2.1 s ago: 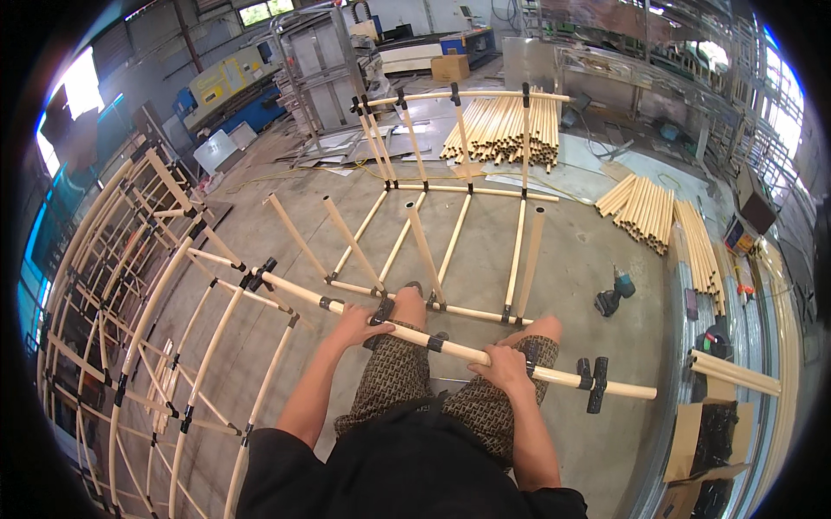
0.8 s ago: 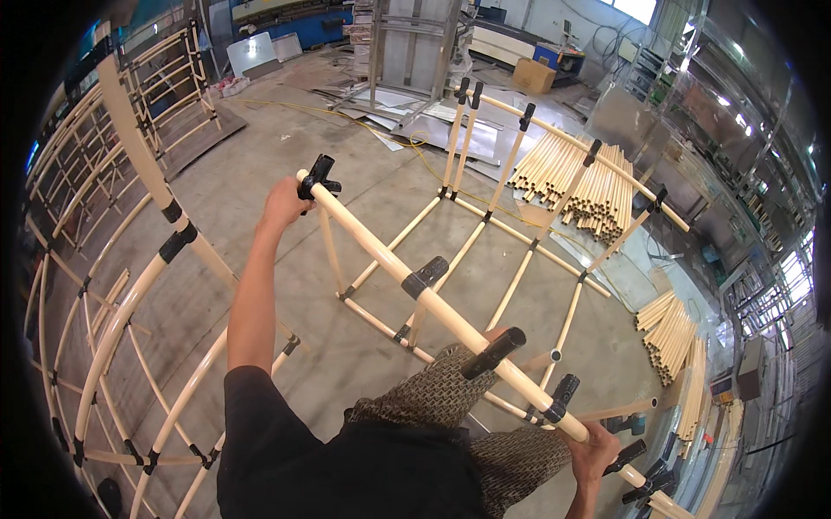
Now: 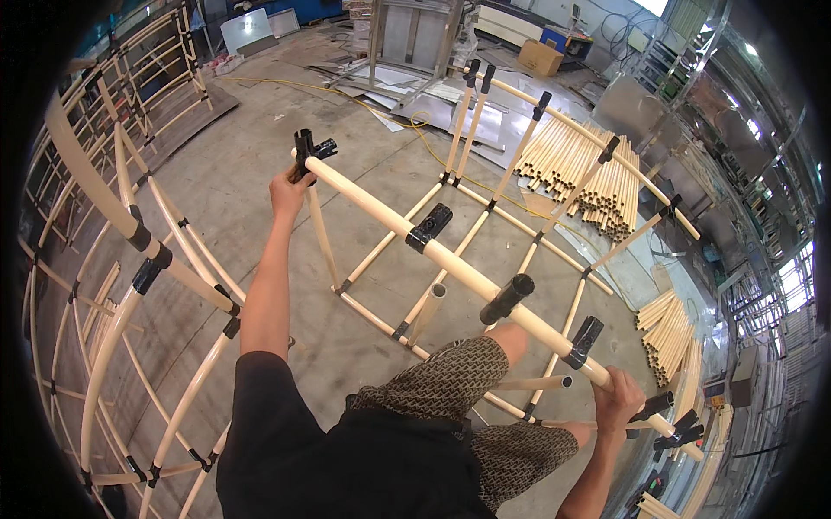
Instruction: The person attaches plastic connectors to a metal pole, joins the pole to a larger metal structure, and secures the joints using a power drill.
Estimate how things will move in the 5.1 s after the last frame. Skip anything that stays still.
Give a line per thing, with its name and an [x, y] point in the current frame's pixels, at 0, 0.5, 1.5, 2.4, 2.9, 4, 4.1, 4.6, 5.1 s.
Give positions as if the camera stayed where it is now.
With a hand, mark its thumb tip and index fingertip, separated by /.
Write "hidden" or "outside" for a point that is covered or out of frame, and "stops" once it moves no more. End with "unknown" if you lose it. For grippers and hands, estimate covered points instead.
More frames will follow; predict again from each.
beige pole with black connectors: [483, 287] [485, 296] [532, 316] [536, 323] [533, 322] [535, 303] [534, 307] [530, 321] [527, 330]
left hand: [313, 173]/[306, 164] [310, 185]/[303, 176] [501, 316]/[490, 299] [489, 312]/[475, 296] [465, 292]/[449, 281] [453, 266]/[436, 251] [451, 270]/[432, 256] [442, 282]/[425, 264] [446, 286]/[425, 264]
right hand: [595, 379]/[608, 372] [595, 379]/[606, 370] [596, 374]/[608, 366] [590, 371]/[599, 363] [593, 373]/[602, 365] [598, 351]/[607, 343] [594, 355]/[603, 347] [588, 372]/[600, 362] [582, 383]/[596, 371]

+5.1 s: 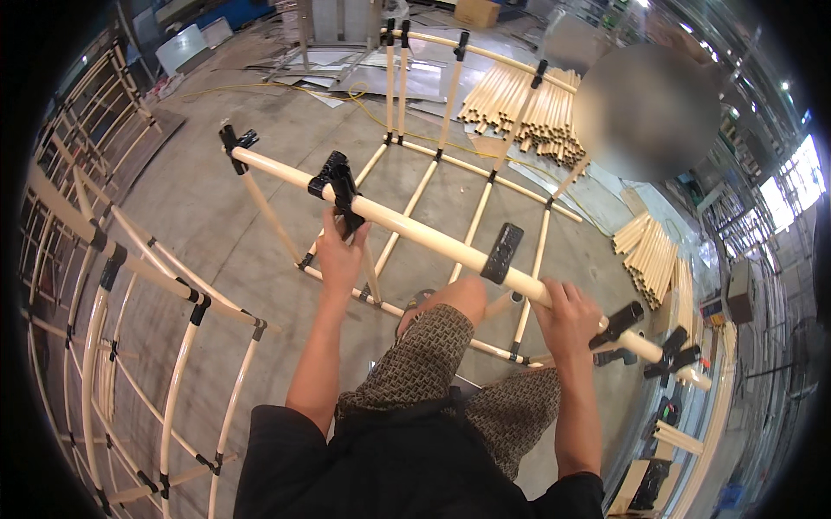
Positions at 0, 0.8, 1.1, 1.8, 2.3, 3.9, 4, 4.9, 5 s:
beige pole with black connectors: [454, 249] [449, 254] [457, 256] [478, 269] [476, 268] [477, 274] [477, 276] [471, 268] [468, 268]
left hand: [367, 224]/[344, 208] [366, 227]/[352, 211] [376, 264]/[361, 245] [479, 256]/[485, 259] [480, 256]/[483, 258] [471, 263]/[477, 254] [470, 263]/[476, 255] [484, 266]/[487, 260] [482, 267]/[485, 261]
right hand: [532, 298]/[544, 281] [518, 295]/[530, 285] [511, 295]/[527, 280] [563, 358]/[576, 353] [564, 330]/[572, 336] [559, 337]/[577, 338] [561, 340]/[582, 339] [516, 303]/[553, 285] [516, 306]/[551, 284]

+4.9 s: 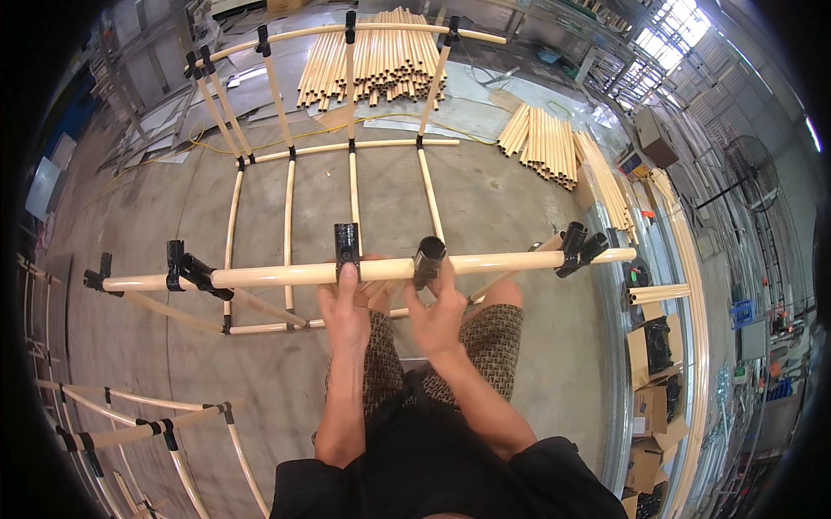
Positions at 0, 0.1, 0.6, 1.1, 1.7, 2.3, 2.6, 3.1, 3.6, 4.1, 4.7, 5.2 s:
beige pole with black connectors: [340, 272] [337, 273] [342, 271] [336, 271] [334, 264] [329, 268] [331, 269] [341, 266] [339, 270] [340, 260] [425, 260] [419, 257]
left hand: [349, 265]/[353, 254] [348, 267]/[352, 256] [351, 265]/[355, 252] [350, 264]/[355, 247] [359, 257]/[359, 239] [366, 262]/[362, 239] [360, 264]/[357, 239] [346, 261]/[347, 239] [345, 265]/[346, 244] [322, 260]/[327, 248] [496, 293]/[496, 275] [540, 257]/[523, 232]
right hand: [406, 280]/[436, 242] [407, 283]/[433, 241] [399, 285]/[425, 241] [399, 282]/[427, 239] [399, 271]/[421, 235] [408, 278]/[422, 245] [419, 295]/[438, 266] [386, 278]/[389, 261] [382, 278]/[383, 268] [381, 287]/[394, 265] [544, 277]/[552, 272] [533, 250]/[547, 248]

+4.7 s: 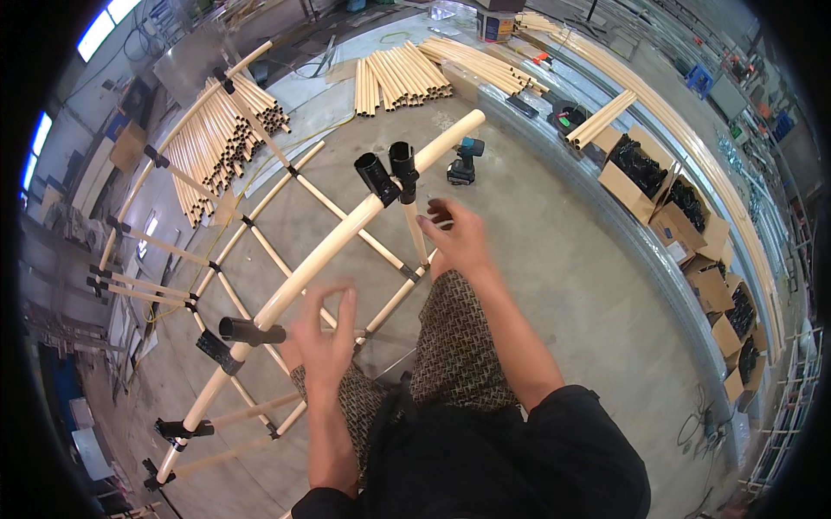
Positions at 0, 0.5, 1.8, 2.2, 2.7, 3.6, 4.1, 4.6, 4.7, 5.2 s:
left hand: [350, 293]/[339, 277] [387, 213]/[362, 201] [404, 207]/[375, 206] [407, 205]/[376, 205] [404, 201]/[375, 203] [398, 193]/[364, 198] [391, 187]/[359, 197] [393, 185]/[359, 214] [398, 182]/[367, 208] [413, 184]/[383, 212]
right hand: [421, 219]/[432, 204] [393, 203]/[406, 188] [416, 182]/[422, 172] [419, 186]/[427, 173] [411, 182]/[420, 176] [393, 185]/[397, 175] [394, 184]/[398, 171] [396, 186]/[406, 169] [404, 181]/[410, 163] [422, 180]/[423, 162]

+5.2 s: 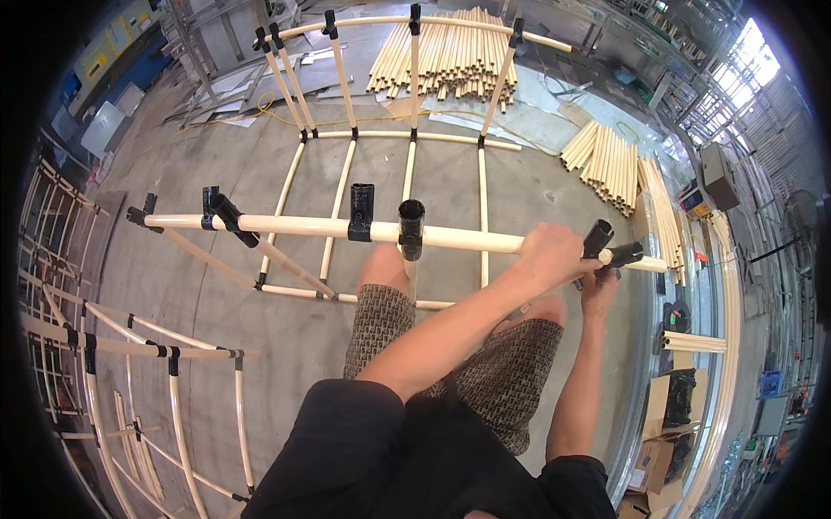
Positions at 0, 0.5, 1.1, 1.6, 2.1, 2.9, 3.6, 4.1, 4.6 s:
beige pole with black connectors: [386, 232] [369, 230] [359, 225] [345, 232] [334, 261] [350, 241] [398, 241] [391, 249] [342, 223]
left hand: [599, 271]/[559, 262] [591, 274]/[562, 260] [183, 230]/[184, 224] [131, 216]/[132, 220] [135, 214]/[130, 221] [144, 205]/[133, 211] [193, 169]/[187, 172] [174, 191]/[174, 200] [150, 183]/[148, 188]
right hand: [584, 265]/[596, 255] [584, 266]/[593, 257] [534, 255]/[535, 254] [446, 270]/[456, 241] [431, 283]/[454, 260] [440, 274]/[460, 248] [502, 196]/[504, 199] [459, 219]/[464, 220] [466, 253]/[467, 247]

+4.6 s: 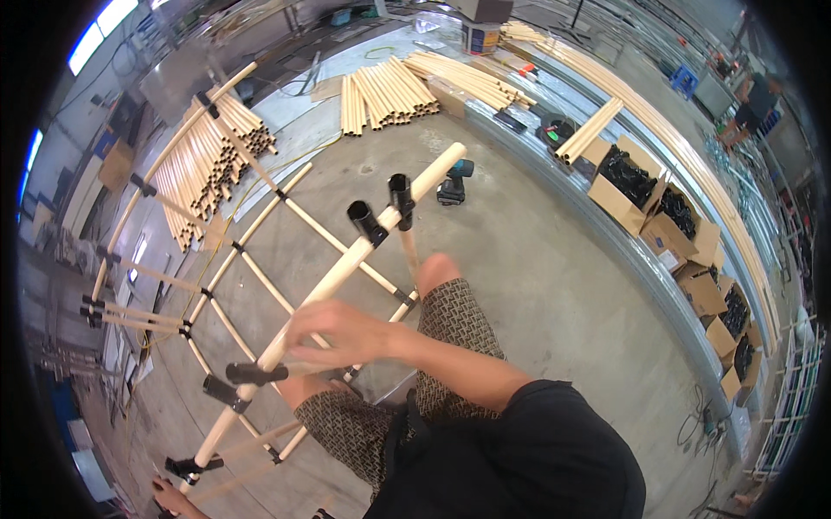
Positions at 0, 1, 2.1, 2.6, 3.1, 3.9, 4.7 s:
beige pole with black connectors: [270, 359] [317, 414] [232, 351] [235, 328] [231, 332] [227, 339] [223, 330]
teal and black cordless drill: [454, 182] [454, 182] [537, 338] outside outside outside [229, 518]
left hand: [149, 465]/[152, 469] [176, 481]/[168, 480] [183, 484]/[174, 477] [151, 472]/[150, 471] [150, 472]/[152, 473] [148, 474]/[153, 478] [149, 466]/[150, 472]
right hand: [304, 343]/[304, 336] [489, 200]/[493, 174] [563, 268]/[584, 247] [537, 518]/[546, 479] outside outside/[214, 509] outside/[213, 508]

